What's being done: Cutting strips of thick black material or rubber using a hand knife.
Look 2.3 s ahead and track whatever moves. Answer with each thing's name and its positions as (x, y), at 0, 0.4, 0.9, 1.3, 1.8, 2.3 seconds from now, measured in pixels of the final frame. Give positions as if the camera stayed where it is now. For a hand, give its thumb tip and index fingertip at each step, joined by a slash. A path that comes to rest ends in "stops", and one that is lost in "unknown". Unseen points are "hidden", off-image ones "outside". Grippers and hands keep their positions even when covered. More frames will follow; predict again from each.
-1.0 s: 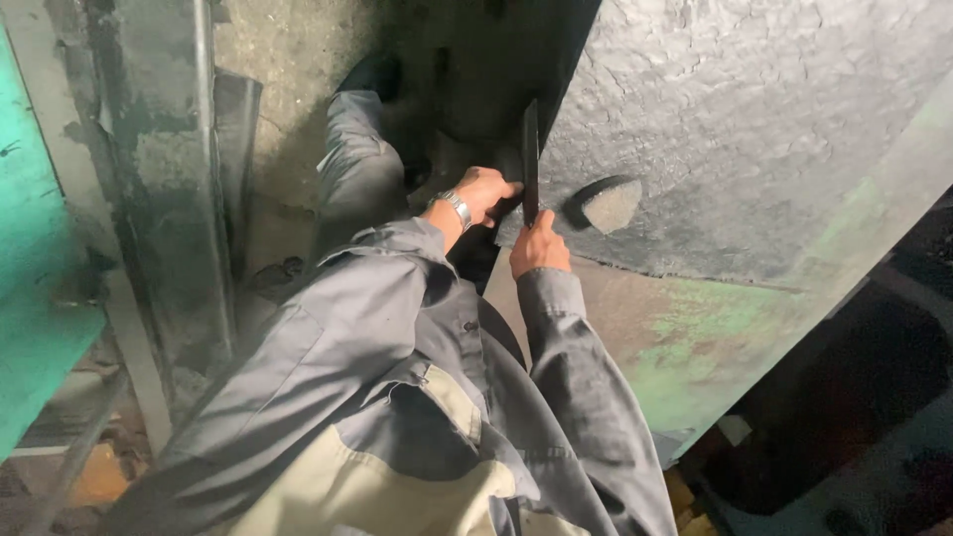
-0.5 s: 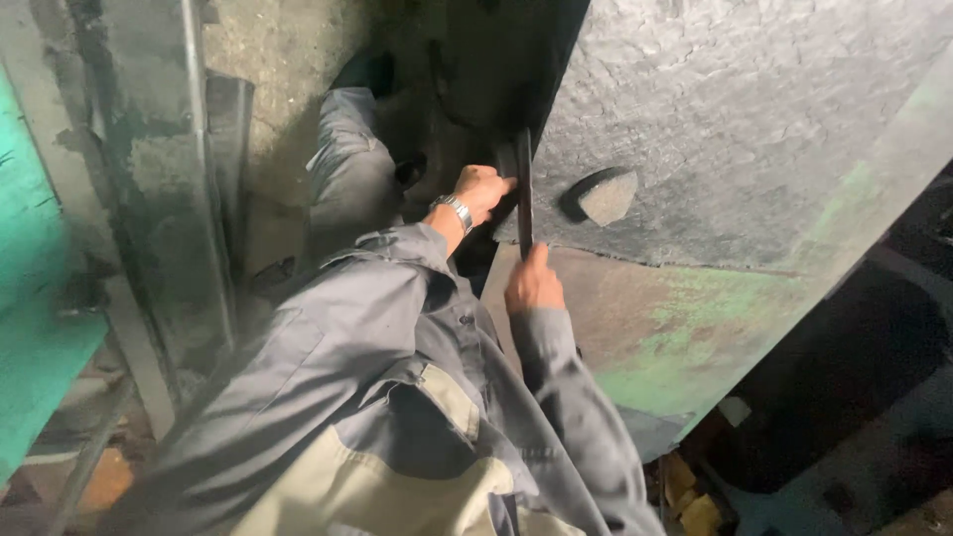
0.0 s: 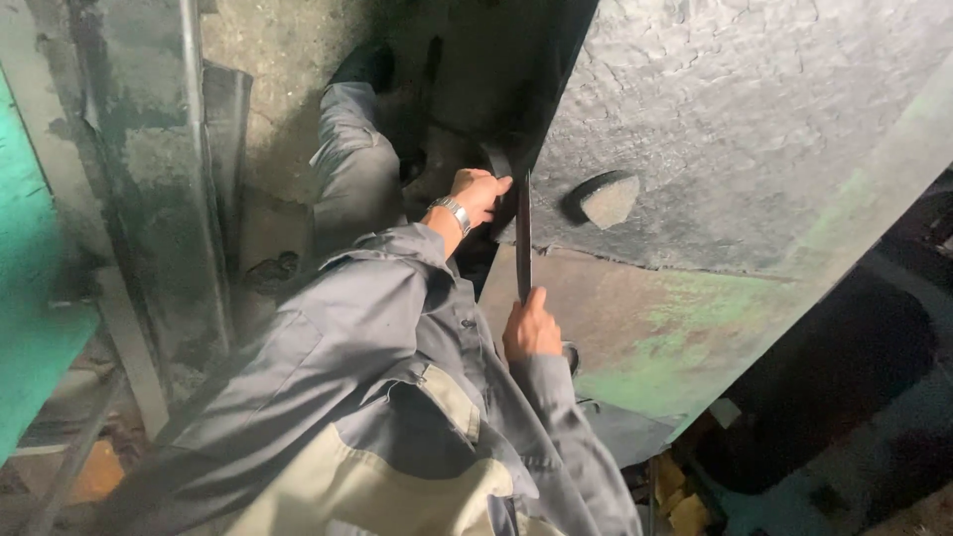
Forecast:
long-bladed hand knife: (524, 243) (527, 189) (525, 221) (521, 270) (513, 290) (479, 350)
narrow black rubber strip: (499, 162) (506, 181) (499, 178) (493, 181) (477, 199) (396, 321)
left hand: (509, 183)/(500, 190) (518, 205)/(507, 209) (511, 200)/(502, 205) (503, 201)/(497, 205) (485, 220)/(477, 223) (394, 315)/(397, 311)
right hand: (519, 297)/(533, 292) (522, 245)/(536, 243) (525, 277)/(536, 275) (519, 322)/(531, 316) (506, 339)/(515, 332) (479, 390)/(496, 368)

